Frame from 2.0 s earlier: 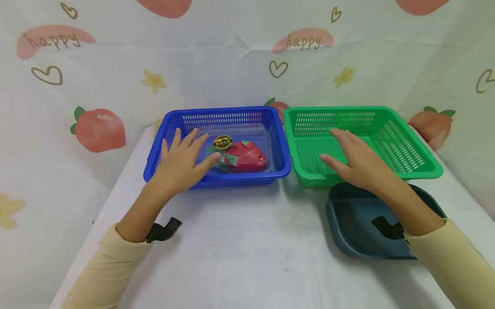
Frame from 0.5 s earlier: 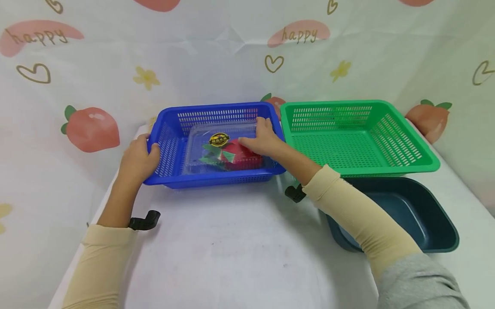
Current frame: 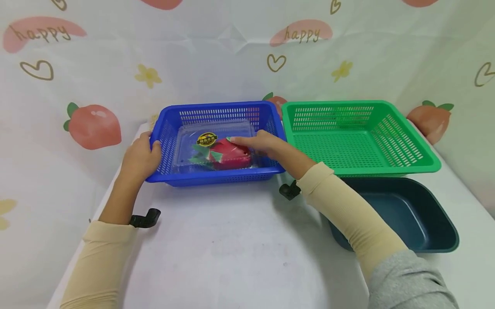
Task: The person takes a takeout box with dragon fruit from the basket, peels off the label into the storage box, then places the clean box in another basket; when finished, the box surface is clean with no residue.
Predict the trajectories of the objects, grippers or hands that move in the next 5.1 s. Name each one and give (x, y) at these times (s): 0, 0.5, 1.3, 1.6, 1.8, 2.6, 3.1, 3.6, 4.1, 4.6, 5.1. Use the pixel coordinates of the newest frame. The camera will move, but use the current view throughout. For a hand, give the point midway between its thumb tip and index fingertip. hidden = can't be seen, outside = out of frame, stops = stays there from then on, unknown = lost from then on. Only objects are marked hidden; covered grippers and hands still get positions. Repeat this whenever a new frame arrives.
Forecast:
clear plastic takeout box with dragon fruit: (215, 147) (215, 146) (216, 140) (217, 136) (217, 129) (235, 175) (249, 223) (254, 225) (256, 217) stops
round black and yellow label sticker: (207, 139) (207, 139) (205, 132) (207, 125) (210, 114) (229, 159) (240, 214) (242, 217) (244, 206) stops
left hand: (147, 136) (147, 135) (147, 135) (147, 135) (147, 135) (148, 135) (148, 135) (148, 135) (147, 135) (168, 138) (227, 202)
right hand: (242, 139) (246, 132) (248, 127) (254, 123) (258, 114) (283, 147) (293, 192) (293, 204) (293, 200) (296, 191) (301, 189)

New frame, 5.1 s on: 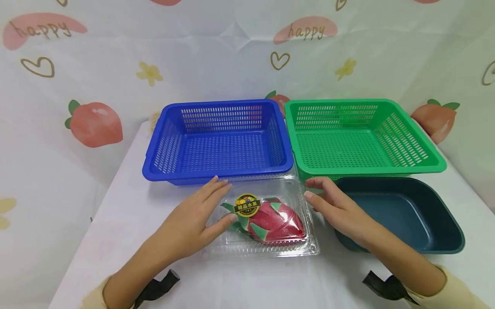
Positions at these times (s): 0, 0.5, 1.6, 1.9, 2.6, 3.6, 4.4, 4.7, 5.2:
right hand: (305, 189) (290, 195) (261, 208) (259, 206) (257, 204) (260, 206) (257, 206) (253, 196) (249, 197)

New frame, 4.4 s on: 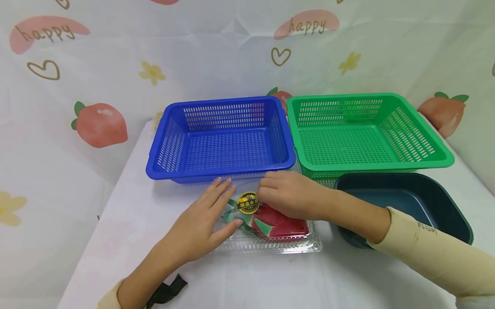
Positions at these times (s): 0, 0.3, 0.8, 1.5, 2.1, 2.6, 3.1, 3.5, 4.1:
round black and yellow label sticker: (248, 203) (248, 203) (249, 203) (250, 199) (271, 191) (305, 184) (341, 189) (361, 198) (358, 201)
right hand: (259, 203) (255, 193) (251, 195) (256, 191) (279, 184) (313, 179) (349, 184) (371, 193) (366, 199)

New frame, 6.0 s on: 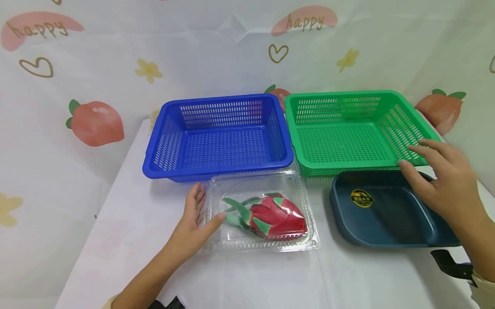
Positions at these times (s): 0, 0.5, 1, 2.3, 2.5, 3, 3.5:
clear plastic takeout box with dragon fruit: (260, 212) (262, 215) (275, 232) (302, 101) (315, 101) (330, 114) (343, 123)
left hand: (209, 199) (217, 208) (224, 216) (255, 88) (268, 83) (300, 82) (311, 96)
right hand: (405, 155) (386, 161) (386, 164) stops

